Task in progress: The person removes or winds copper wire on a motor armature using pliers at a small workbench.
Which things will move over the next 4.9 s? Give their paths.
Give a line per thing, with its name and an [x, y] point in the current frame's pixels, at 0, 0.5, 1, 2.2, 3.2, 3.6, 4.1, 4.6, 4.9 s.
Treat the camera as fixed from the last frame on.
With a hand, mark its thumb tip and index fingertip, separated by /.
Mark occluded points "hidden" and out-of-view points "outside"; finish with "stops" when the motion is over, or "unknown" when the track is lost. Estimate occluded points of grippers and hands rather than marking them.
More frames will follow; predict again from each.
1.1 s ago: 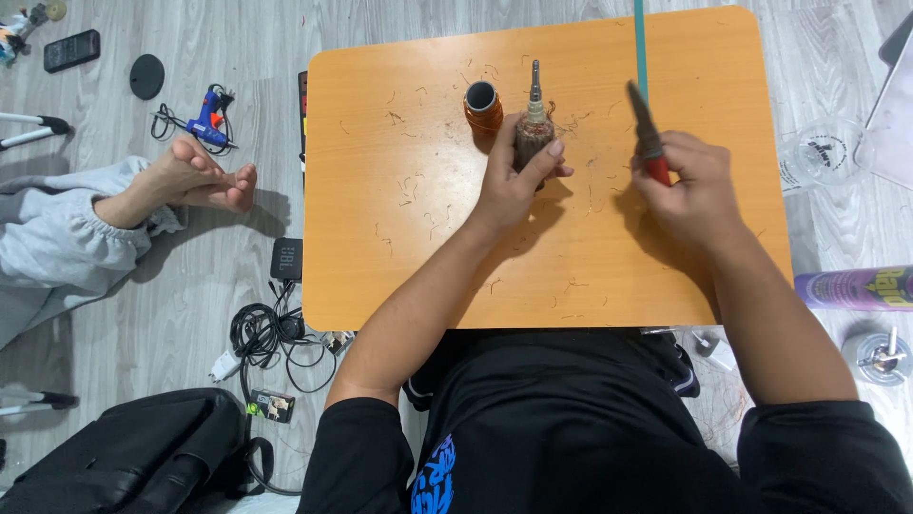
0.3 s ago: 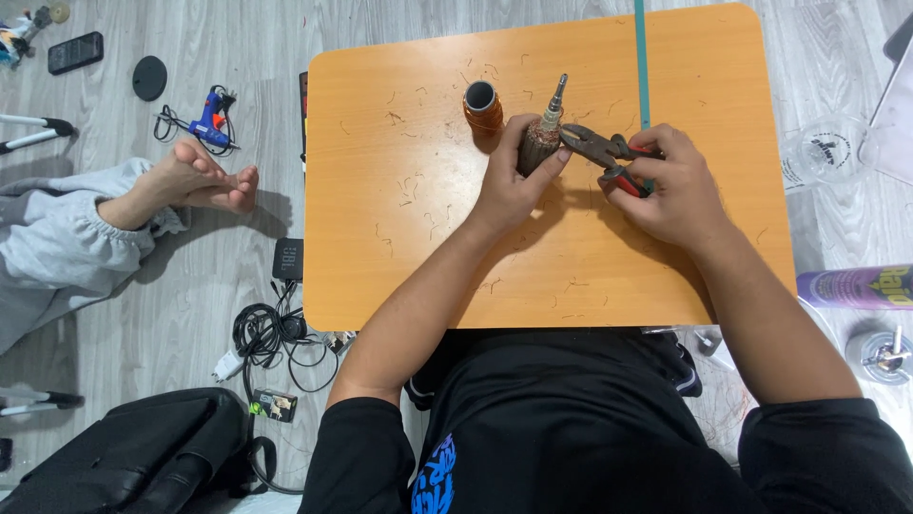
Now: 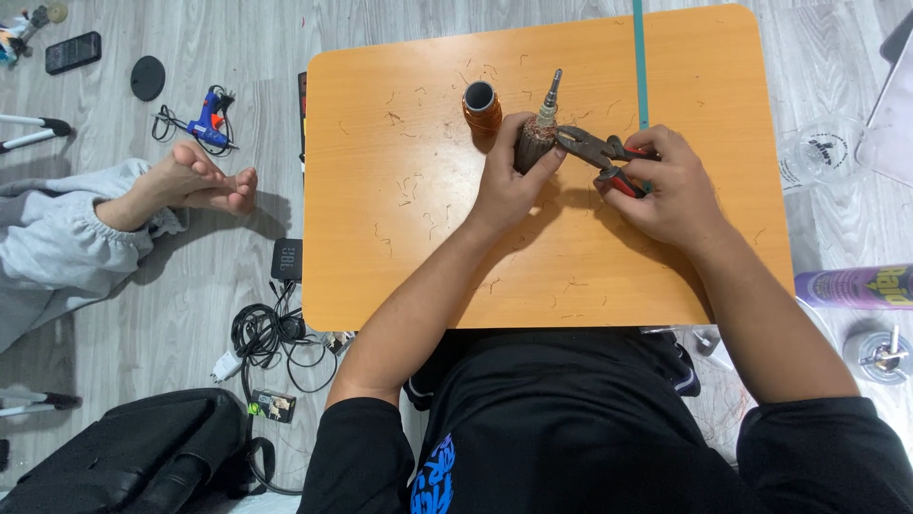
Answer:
copper-wound motor armature: [536, 137] [535, 137] [544, 134] [547, 139] [560, 148] [564, 149] [558, 138] [561, 144] [554, 150]
red-handled pliers: [603, 158] [601, 157] [601, 158] [613, 155] [622, 154] stops
left hand: [564, 151]/[547, 127] [562, 150]/[545, 128] [565, 148]/[559, 125] [571, 156]/[563, 113] [565, 157]/[575, 145] [549, 134]/[583, 149] [589, 151]/[562, 109] [582, 152]/[551, 123] [583, 159]/[563, 136]
right hand: [603, 181]/[622, 185] [610, 182]/[626, 184] [604, 180]/[621, 191] [605, 176]/[637, 193] [629, 168]/[649, 184] [640, 165]/[655, 180] [628, 164]/[643, 188] [620, 162]/[642, 187] [629, 170]/[633, 160]

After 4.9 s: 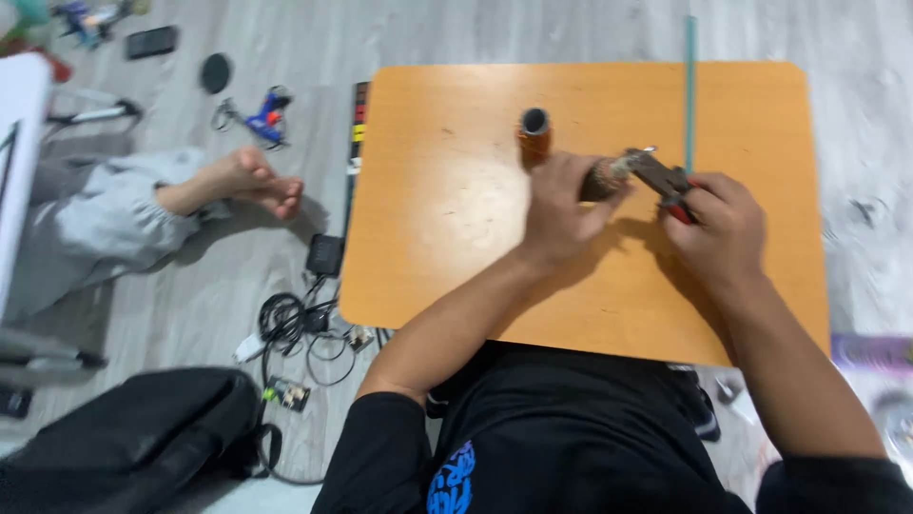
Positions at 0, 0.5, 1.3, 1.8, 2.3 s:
left hand: [631, 191]/[614, 167] [625, 190]/[603, 171] [629, 186]/[609, 161] [618, 175]/[616, 161] [607, 164]/[621, 161]
right hand: [672, 207]/[676, 198] [666, 206]/[679, 198] [657, 202]/[673, 199] stops

